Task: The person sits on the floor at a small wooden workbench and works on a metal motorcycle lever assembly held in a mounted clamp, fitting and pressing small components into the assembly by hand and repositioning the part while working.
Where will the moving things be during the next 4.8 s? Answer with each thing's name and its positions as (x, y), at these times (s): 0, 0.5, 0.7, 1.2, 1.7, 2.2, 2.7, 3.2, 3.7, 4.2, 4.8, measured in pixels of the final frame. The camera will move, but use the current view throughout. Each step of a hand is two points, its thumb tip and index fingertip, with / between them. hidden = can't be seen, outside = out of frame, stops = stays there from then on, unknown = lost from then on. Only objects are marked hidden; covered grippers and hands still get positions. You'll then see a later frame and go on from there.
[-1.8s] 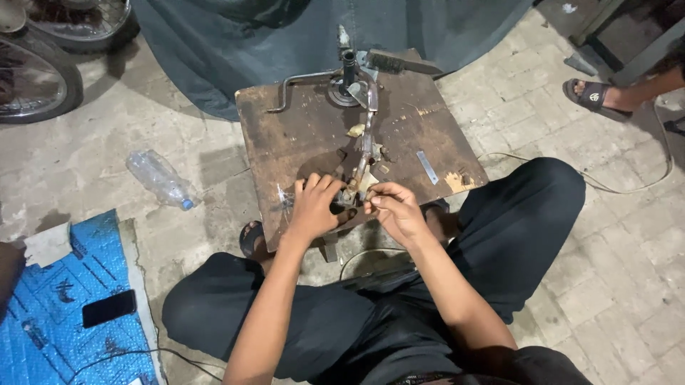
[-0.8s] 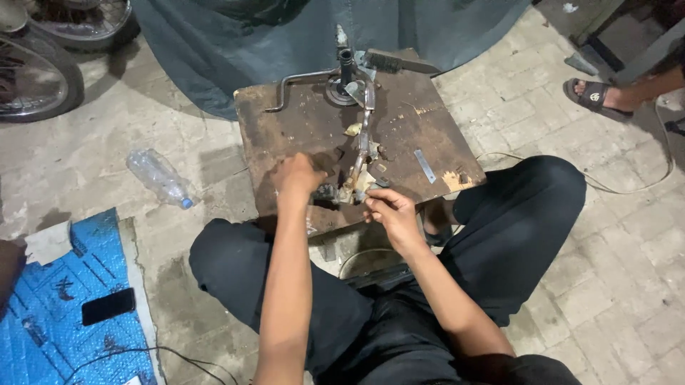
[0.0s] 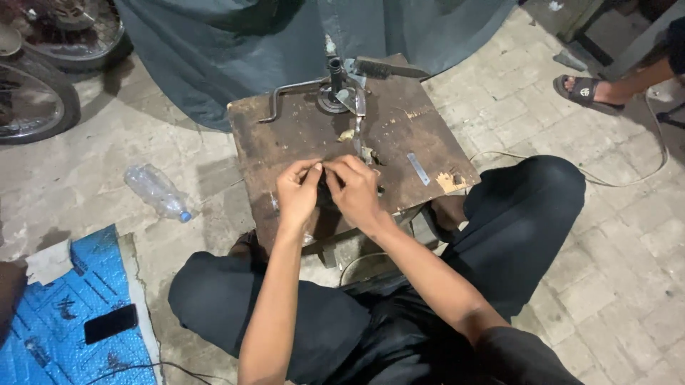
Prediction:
brown cloth rag: (325, 192) (319, 207) (315, 208) (311, 202) (313, 173) (314, 164) stops
small piece of sandpaper: (323, 164) (316, 182) (309, 193) (322, 181) (358, 182) (345, 203) (349, 204) (348, 201) (347, 206) (347, 207) (348, 202)
left hand: (318, 166)/(320, 161) (288, 166)/(312, 151) (288, 171)/(311, 155) (246, 171)/(290, 144) (314, 182)/(305, 162) (334, 216)/(330, 190) (334, 216)/(329, 191) (335, 214)/(329, 190) stops
right hand: (329, 169)/(321, 167) (322, 181)/(317, 181) (314, 193)/(309, 196) (324, 186)/(329, 174) (361, 190)/(359, 182) (351, 208)/(349, 203) stops

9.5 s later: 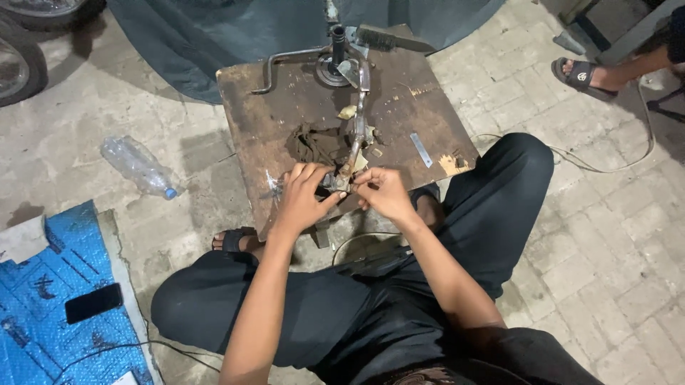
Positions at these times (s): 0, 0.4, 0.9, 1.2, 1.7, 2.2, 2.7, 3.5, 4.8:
brown cloth rag: (319, 142) (319, 142) (319, 142) (319, 142) (319, 142) (319, 142) (319, 142) (323, 147) (331, 162)
small piece of sandpaper: (352, 184) (352, 184) (359, 177) (351, 183) (350, 188) (359, 169) (364, 168) (365, 165) (346, 190)
left hand: (339, 194)/(334, 171) (339, 195)/(333, 171) (339, 193)/(334, 171) (340, 192)/(334, 170) (339, 194)/(333, 170) (340, 192)/(334, 171) (342, 190)/(335, 171) (315, 165)/(312, 155) (313, 189)/(335, 159)
right hand: (359, 189)/(355, 183) (357, 190)/(353, 183) (363, 184)/(361, 174) (359, 192)/(353, 183) (358, 193)/(353, 185) (363, 171)/(359, 165) (370, 171)/(366, 165) (368, 168)/(364, 162) (353, 192)/(348, 188)

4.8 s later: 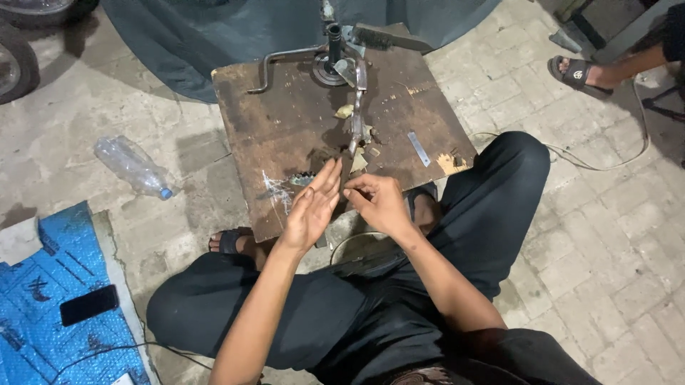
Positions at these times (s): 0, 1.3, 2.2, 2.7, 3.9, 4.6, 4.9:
brown cloth rag: (330, 163) (329, 167) (332, 166) (315, 155) (286, 145) stops
small piece of sandpaper: (345, 190) (353, 185) (355, 175) (372, 166) (349, 166) stops
left hand: (312, 190)/(334, 159) (342, 188)/(341, 188) (348, 187)/(350, 183) (313, 164)/(312, 160) (327, 181)/(317, 163) (349, 192)/(336, 184) (348, 192)/(337, 184)
right hand: (352, 192)/(346, 188) (364, 183)/(361, 177) (358, 181)/(355, 176) (377, 170)/(375, 164) (353, 168)/(351, 162) (354, 175)/(346, 169) (355, 175)/(348, 169)

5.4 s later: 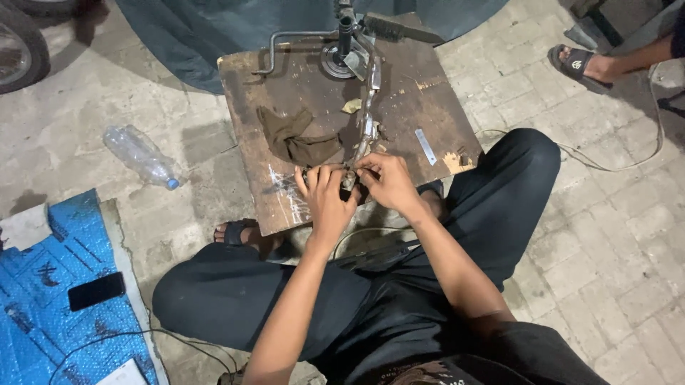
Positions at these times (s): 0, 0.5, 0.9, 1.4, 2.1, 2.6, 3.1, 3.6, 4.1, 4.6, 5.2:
right hand: (364, 174)/(358, 169) (361, 169)/(354, 167) (354, 165)/(349, 167) (354, 169)/(352, 167) (355, 166)/(351, 166) (352, 170)/(350, 168) (357, 167)/(353, 170) (358, 169)/(355, 168) (358, 160)/(355, 166) (360, 162)/(352, 166) (363, 168)/(356, 161)

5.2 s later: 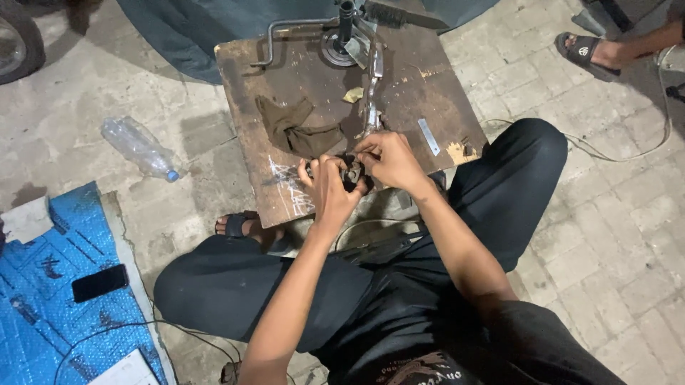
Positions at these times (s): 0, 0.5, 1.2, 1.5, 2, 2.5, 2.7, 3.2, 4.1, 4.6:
left hand: (359, 179)/(344, 170) (360, 178)/(344, 168) (357, 177)/(343, 169) (358, 181)/(343, 160) (349, 161)/(350, 161) (350, 162)/(350, 162) (348, 161)/(349, 160) (348, 161)/(349, 161) (355, 170)/(352, 165) (352, 171)/(352, 166)
right hand: (364, 158)/(358, 151) (365, 164)/(362, 156) (361, 163)/(355, 159) (359, 165)/(354, 161) (360, 165)/(356, 160) (360, 166)/(358, 159) (359, 165)/(356, 160) (357, 165)/(358, 159) (360, 169)/(357, 164) (357, 174)/(357, 170)

